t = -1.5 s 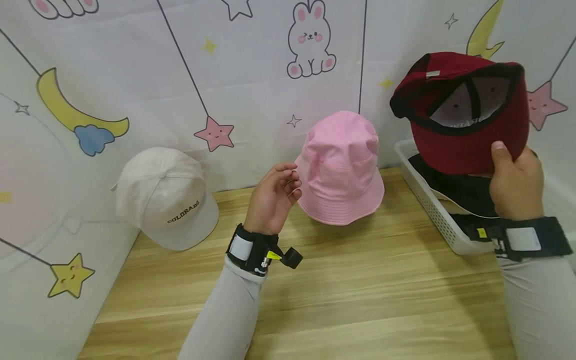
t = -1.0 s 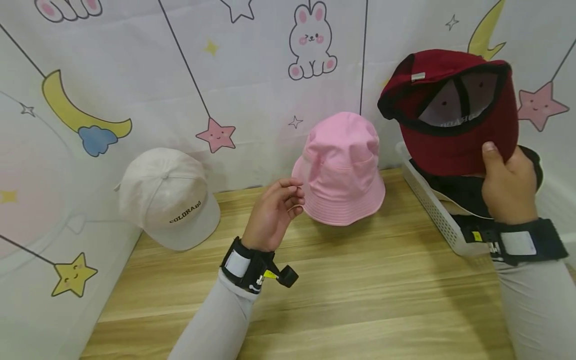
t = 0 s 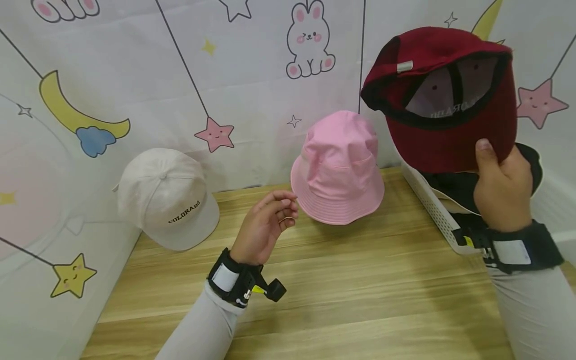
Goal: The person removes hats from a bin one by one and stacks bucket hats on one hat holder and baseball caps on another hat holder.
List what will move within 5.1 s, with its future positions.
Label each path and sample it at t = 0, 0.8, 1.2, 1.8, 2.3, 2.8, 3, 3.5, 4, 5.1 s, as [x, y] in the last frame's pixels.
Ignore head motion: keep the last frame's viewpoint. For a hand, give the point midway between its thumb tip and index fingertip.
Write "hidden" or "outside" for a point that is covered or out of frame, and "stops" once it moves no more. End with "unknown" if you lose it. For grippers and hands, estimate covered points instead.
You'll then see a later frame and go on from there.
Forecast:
red baseball cap: [443, 96] [441, 87] [435, 89] [405, 103] [374, 117] [349, 135] [338, 143] [321, 159] [304, 171] [285, 195]
left hand: [287, 200] [289, 200] [288, 200] [289, 201] [290, 201] [291, 200] [292, 201] [293, 201] [299, 198] [305, 207]
right hand: [468, 145] [465, 142] [461, 146] [446, 160] [421, 172] [398, 180] [389, 182] [369, 190] [354, 201] [334, 220]

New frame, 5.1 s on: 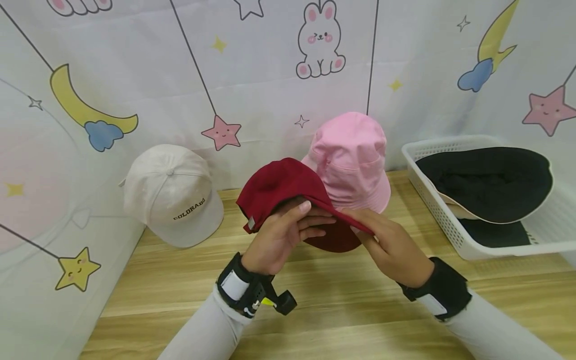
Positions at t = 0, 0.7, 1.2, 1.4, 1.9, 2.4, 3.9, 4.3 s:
red baseball cap: [292, 195] [290, 201] [291, 195] [283, 191] [276, 186] [265, 179] [220, 156] [204, 139]
left hand: [313, 207] [311, 211] [291, 206] [285, 200] [275, 194] [261, 185] [200, 173] [180, 162]
right hand: [341, 221] [335, 229] [333, 224] [339, 214] [335, 221] [325, 211] [284, 178] [269, 167]

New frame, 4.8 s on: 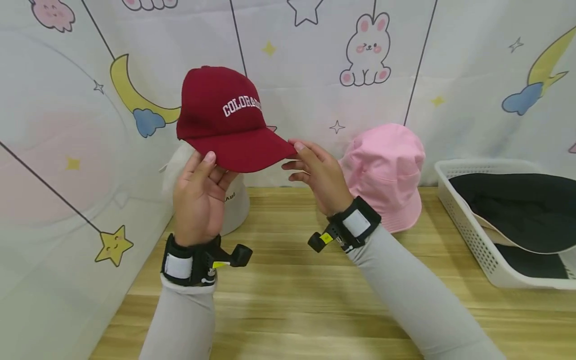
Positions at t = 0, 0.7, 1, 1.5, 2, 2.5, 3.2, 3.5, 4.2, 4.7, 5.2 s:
red baseball cap: [225, 118] [186, 105] [181, 110] [186, 136] [197, 154] [203, 160] [208, 169] [209, 171] [212, 177] stops
left hand: [212, 147] [172, 140] [173, 148] [187, 162] [203, 174] [218, 181] [232, 189] [235, 193] [239, 200] [241, 203] [249, 206]
right hand: [287, 144] [245, 129] [236, 130] [239, 145] [247, 156] [257, 161] [263, 174] [264, 178] [265, 188] [265, 197] [268, 197]

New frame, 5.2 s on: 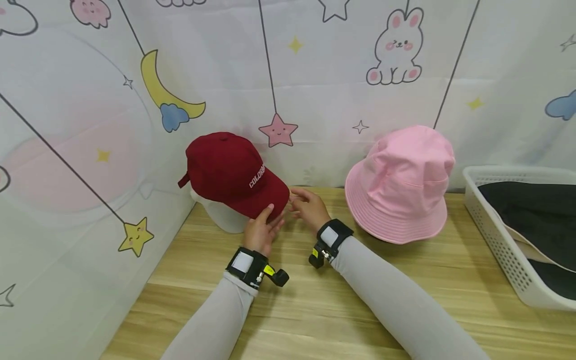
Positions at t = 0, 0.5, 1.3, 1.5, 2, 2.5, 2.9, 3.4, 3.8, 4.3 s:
left hand: [267, 203] [282, 211] [288, 207] [288, 206] [290, 207] stops
right hand: [287, 195] [291, 194] [295, 199] [299, 200] [317, 202] [337, 204] [355, 204] [379, 199] [407, 197] [435, 198]

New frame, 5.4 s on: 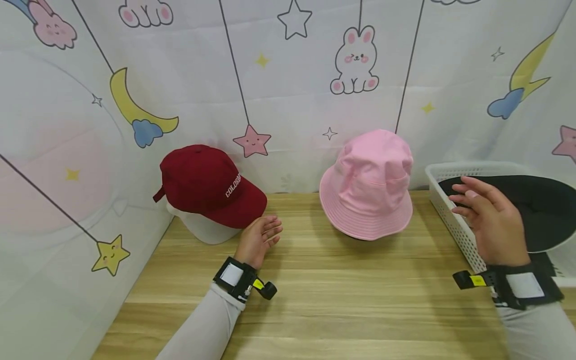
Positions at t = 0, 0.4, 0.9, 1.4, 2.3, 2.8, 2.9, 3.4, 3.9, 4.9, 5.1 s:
right hand: [456, 185] [477, 183] [484, 184] [511, 183] [514, 180] [477, 190] [471, 194] [459, 208] [457, 215] [482, 195] [492, 186]

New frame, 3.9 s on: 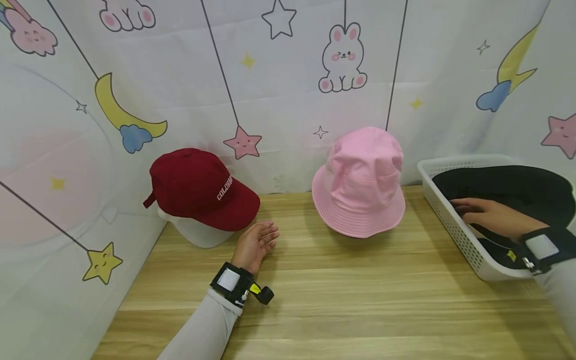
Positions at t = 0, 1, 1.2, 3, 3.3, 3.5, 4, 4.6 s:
cream bucket hat with black lining: [504, 195] [505, 201] [503, 198] hidden [518, 156] [505, 155] [481, 167] [443, 193]
left hand: [265, 221] [266, 222] [266, 222] [277, 215] [281, 212] [283, 210] [289, 201] [303, 190]
right hand: [449, 209] [472, 189] [482, 180] unknown

